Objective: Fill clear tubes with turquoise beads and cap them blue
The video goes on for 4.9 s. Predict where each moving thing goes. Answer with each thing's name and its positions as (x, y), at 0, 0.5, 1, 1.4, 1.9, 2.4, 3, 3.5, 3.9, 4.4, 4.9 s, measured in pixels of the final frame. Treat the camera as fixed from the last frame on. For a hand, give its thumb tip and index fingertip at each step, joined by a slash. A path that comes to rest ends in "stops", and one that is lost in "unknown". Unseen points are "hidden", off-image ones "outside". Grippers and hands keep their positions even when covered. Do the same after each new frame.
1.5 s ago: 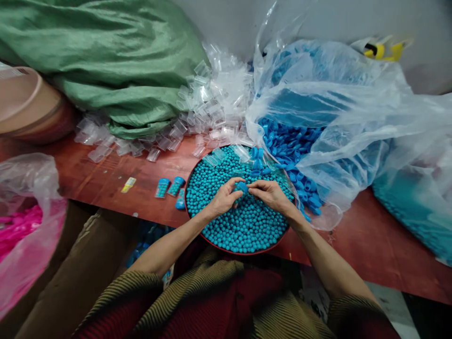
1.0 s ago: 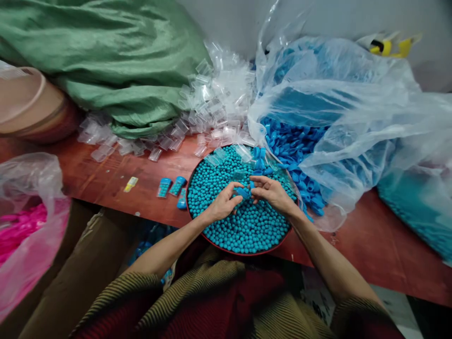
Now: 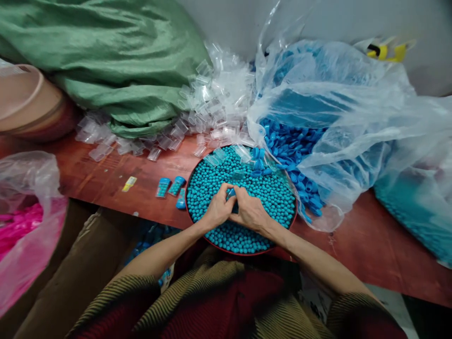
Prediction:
clear tube of turquoise beads: (232, 199) (179, 182) (175, 184) (175, 184) (175, 184) (175, 184) (175, 184) (175, 184) (175, 184) (175, 184) hidden
clear tube of turquoise beads: hidden hidden (238, 189) (238, 187) (241, 186) (239, 185) (239, 185) (241, 192) (240, 193) (237, 196) (192, 190)
blue plastic cap: (231, 192) (180, 179) (179, 179) (179, 179) (179, 179) (179, 179) (179, 179) (179, 179) (179, 179) (179, 179) hidden
blue plastic cap: hidden hidden hidden (260, 177) (250, 181) (241, 182) (240, 182) (241, 189) (240, 186) (236, 189) (194, 185)
left hand: (235, 196)/(236, 191) (192, 187)/(190, 174) (236, 196)/(243, 189) (237, 196)/(239, 185) (241, 191)/(243, 186) (241, 191)/(242, 183) (242, 190)/(244, 174) (242, 195)/(244, 186) (244, 195)/(245, 182) (242, 193)/(241, 187) (165, 174)/(165, 167)
right hand: (226, 212)/(230, 190) (235, 176)/(232, 179) (233, 185)/(236, 188) (259, 182)/(257, 180) (253, 184)/(249, 179) (247, 184)/(240, 183) (246, 185)/(243, 187) (250, 187)/(246, 175) (230, 210)/(238, 178) (225, 207)/(233, 180) (237, 195)/(234, 185)

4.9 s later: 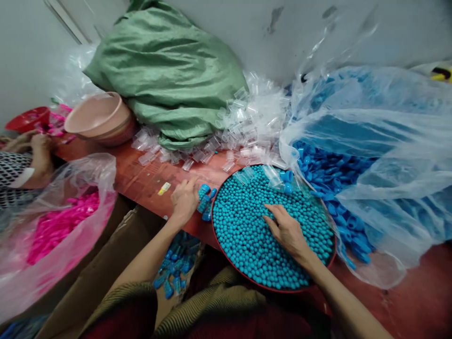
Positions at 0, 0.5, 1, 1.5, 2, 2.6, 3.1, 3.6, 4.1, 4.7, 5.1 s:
clear tube of turquoise beads: (220, 203) (185, 192) stops
blue plastic cap: (222, 198) (189, 189) stops
empty clear plastic tube: hidden hidden hidden hidden hidden hidden (265, 232) (262, 215) (256, 213) hidden hidden
left hand: (198, 184)/(198, 178) (216, 181)/(219, 179) (212, 195)/(217, 188) (211, 205)/(217, 199) (224, 186)/(226, 173) (264, 201)/(274, 189) (254, 219)/(248, 219) (256, 221)/(255, 215) (254, 224)/(260, 215) (257, 227)/(261, 206) (251, 222)/(254, 211)
right hand: (265, 216)/(262, 205) (230, 167)/(226, 169) (214, 154)/(216, 153) (219, 152)/(217, 154) (265, 189)/(266, 182) (273, 201)/(269, 192) (278, 236)/(278, 238) (267, 218)/(263, 211) (259, 204)/(257, 194) (255, 190)/(257, 193) (251, 190)/(247, 189)

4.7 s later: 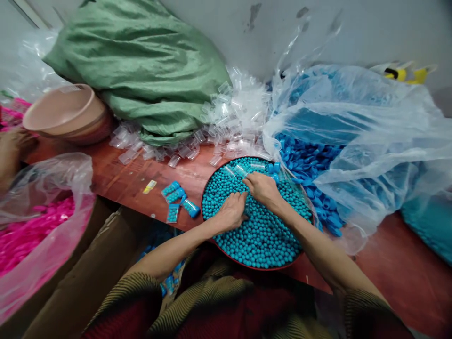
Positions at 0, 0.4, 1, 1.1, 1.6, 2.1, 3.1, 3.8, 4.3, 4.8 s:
empty clear plastic tube: hidden hidden (244, 203) (244, 203) (248, 204) (245, 202) (240, 199) (240, 200) (240, 210) (234, 212)
left hand: (245, 216)/(247, 197) (239, 212)/(241, 202) (243, 213)/(244, 193) (243, 211)/(243, 195) (248, 218)/(248, 185) (254, 208)/(252, 187) (244, 213)/(242, 184) (246, 217)/(242, 183) (238, 216)/(237, 204) (228, 216)/(229, 213)
right hand: (241, 181)/(244, 185) (237, 182)/(234, 182) (236, 176)/(238, 171) (237, 180)/(236, 178) (252, 185)/(245, 179) (242, 185)/(239, 175) (268, 185)/(262, 184) (262, 191)/(260, 182) (253, 211)/(245, 210) (246, 213)/(238, 209)

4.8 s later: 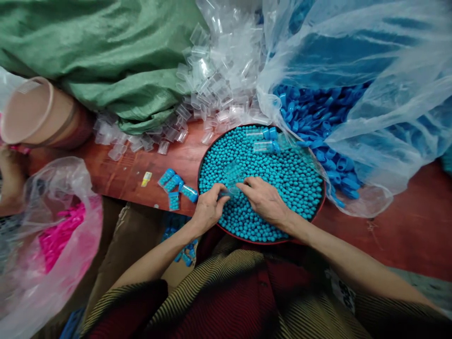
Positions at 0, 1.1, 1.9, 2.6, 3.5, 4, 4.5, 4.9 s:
empty clear plastic tube: (232, 191) (229, 190) (239, 176) hidden hidden hidden hidden hidden
left hand: (226, 197)/(227, 193) (241, 197)/(229, 184) (244, 190)/(237, 156) (243, 194)/(250, 167) (244, 196)/(252, 167) (246, 194)/(250, 155) (245, 186)/(249, 155) (245, 183)/(248, 156)
right hand: (246, 191)/(237, 187) (237, 199)/(236, 203) (239, 165)/(234, 166) (248, 157)/(247, 153) (239, 161)/(233, 160) (247, 161)/(241, 150) (248, 217)/(247, 211) (250, 193)/(250, 193)

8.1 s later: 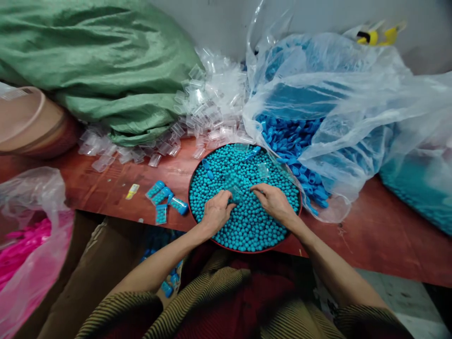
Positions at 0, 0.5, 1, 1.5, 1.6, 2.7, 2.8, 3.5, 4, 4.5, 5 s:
clear tube of turquoise beads: (235, 196) (235, 197) (236, 199) (230, 199) (229, 200) (239, 202) (239, 200) (238, 205) (237, 200) (237, 207) (236, 204)
blue plastic cap: (210, 175) (210, 175) (210, 175) (203, 163) (205, 164) (242, 197) (241, 195) (238, 201) stops
left hand: (233, 204)/(232, 199) (237, 203)/(237, 198) (239, 203)/(237, 199) (237, 202)/(232, 199) (236, 201)/(231, 198) (242, 209)/(242, 192) (240, 207)/(240, 189) (239, 206)/(240, 193) (238, 206)/(238, 190) (240, 208)/(241, 194) (237, 205)/(236, 188)
right hand: (255, 190)/(249, 189) (257, 179)/(256, 173) (258, 172)/(260, 173) (199, 165)/(203, 161) (203, 161)/(206, 157) (246, 203)/(238, 194) (246, 201)/(239, 193) (247, 208)/(237, 201) (244, 197)/(240, 180) (228, 220)/(234, 188) (226, 223)/(235, 184)

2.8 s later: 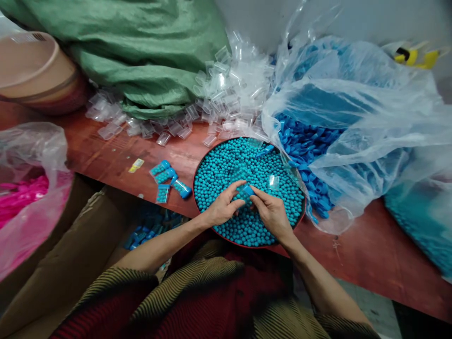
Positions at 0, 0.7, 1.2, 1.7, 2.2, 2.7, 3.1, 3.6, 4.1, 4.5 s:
clear tube of turquoise beads: (244, 194) (243, 199) (244, 193) (242, 200) (242, 197) (236, 207) (210, 193) (162, 186) stops
blue plastic cap: (248, 189) (244, 194) (244, 190) (242, 193) (243, 191) (235, 198) (211, 190) (153, 189) stops
left hand: (245, 201)/(247, 183) (244, 199)/(248, 187) (244, 199)/(246, 183) (246, 201)/(249, 188) (244, 198)/(245, 182) (241, 203)/(239, 195) (212, 194)/(212, 184) (228, 189)/(228, 182) (228, 182)/(235, 174) (236, 175)/(241, 175)
right hand: (252, 196)/(245, 187) (253, 202)/(243, 194) (253, 191)/(250, 174) (231, 211)/(244, 180) (229, 214)/(246, 176) (227, 220)/(236, 191) (224, 213)/(227, 190) (240, 192)/(240, 186) (240, 188)/(238, 185) (238, 189)/(235, 189)

